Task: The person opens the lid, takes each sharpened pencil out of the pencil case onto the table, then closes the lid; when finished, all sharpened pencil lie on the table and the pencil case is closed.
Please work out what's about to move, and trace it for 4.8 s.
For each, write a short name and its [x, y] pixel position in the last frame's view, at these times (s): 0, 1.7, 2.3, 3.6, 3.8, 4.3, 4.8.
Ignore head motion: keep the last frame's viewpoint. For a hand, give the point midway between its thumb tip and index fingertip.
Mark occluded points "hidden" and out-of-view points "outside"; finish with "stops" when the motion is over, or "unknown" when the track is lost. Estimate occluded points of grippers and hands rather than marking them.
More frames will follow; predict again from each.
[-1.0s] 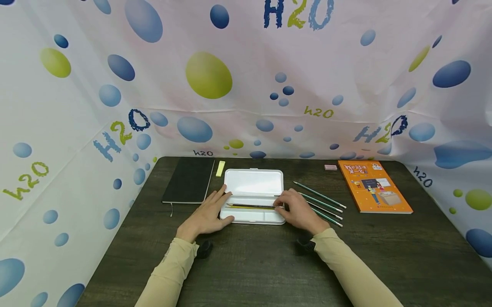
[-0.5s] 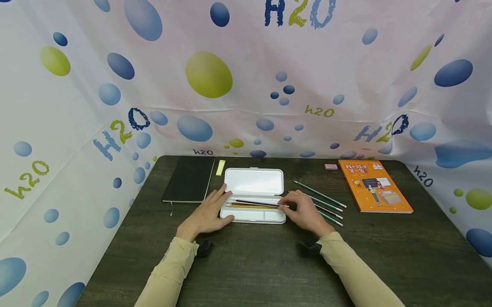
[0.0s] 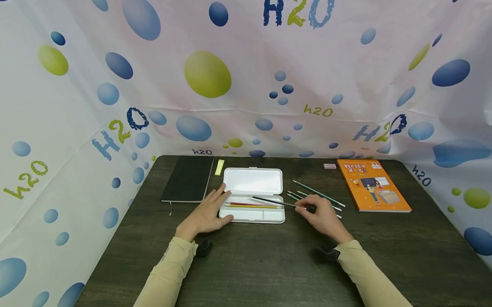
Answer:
black pencil: [280, 203] [313, 214] stops
right hand: [295, 208] [333, 227] [328, 221] [272, 205] [271, 207] stops

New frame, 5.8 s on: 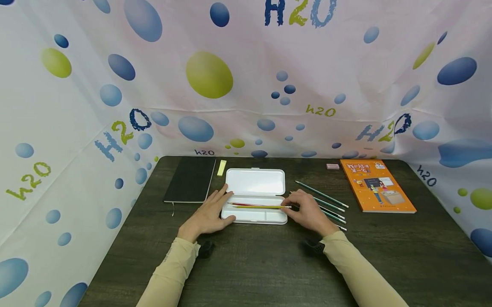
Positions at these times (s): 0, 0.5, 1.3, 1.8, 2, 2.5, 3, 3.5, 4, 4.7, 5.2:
yellow pencil: [263, 206] [276, 207] [317, 213] [319, 221] [318, 222] [318, 222] [314, 220] stops
right hand: [281, 209] [294, 210] [341, 224] [341, 233] [341, 235] [340, 234] [330, 223] [307, 210] [280, 207] [274, 210] [275, 211]

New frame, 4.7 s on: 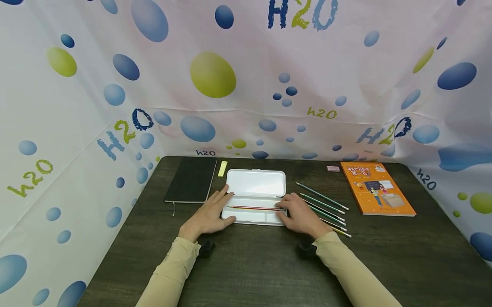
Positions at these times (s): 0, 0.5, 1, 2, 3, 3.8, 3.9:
red pencil: [258, 208] [258, 208] [259, 209] [268, 204] [316, 213] [322, 226] [322, 227]
right hand: [275, 211] [275, 212] [276, 212] [286, 208] [335, 223] [342, 238] [342, 238]

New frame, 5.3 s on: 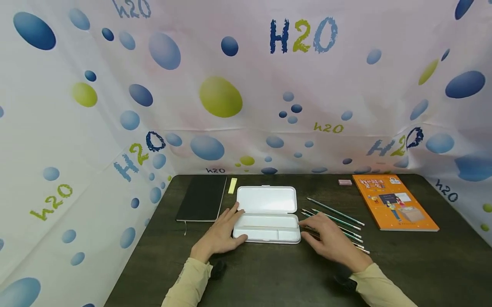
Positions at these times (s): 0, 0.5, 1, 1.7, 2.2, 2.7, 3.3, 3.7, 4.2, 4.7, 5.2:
yellow pencil: [268, 228] [268, 228] [267, 228] [269, 227] [273, 225] [305, 225] [335, 239] [337, 251] [336, 253] [336, 255] [330, 256]
right hand: [300, 231] [289, 234] [289, 231] [289, 230] [292, 227] [330, 233] [358, 249] [366, 261] [363, 264] [362, 268] [362, 269]

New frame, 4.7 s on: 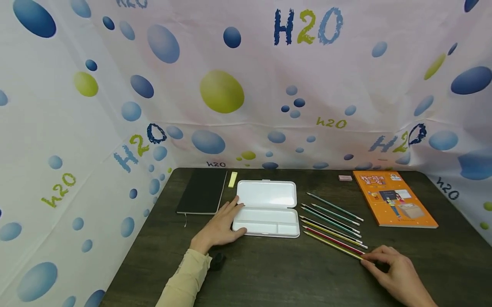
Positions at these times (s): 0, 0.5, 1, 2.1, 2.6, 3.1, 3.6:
white pencil case with hinged lid: [266, 209] [266, 209] [266, 209] [266, 209] [266, 208] [265, 210] [266, 220]
right hand: [361, 263] [361, 263] [345, 238] [297, 183] [291, 183] [292, 188] [292, 208]

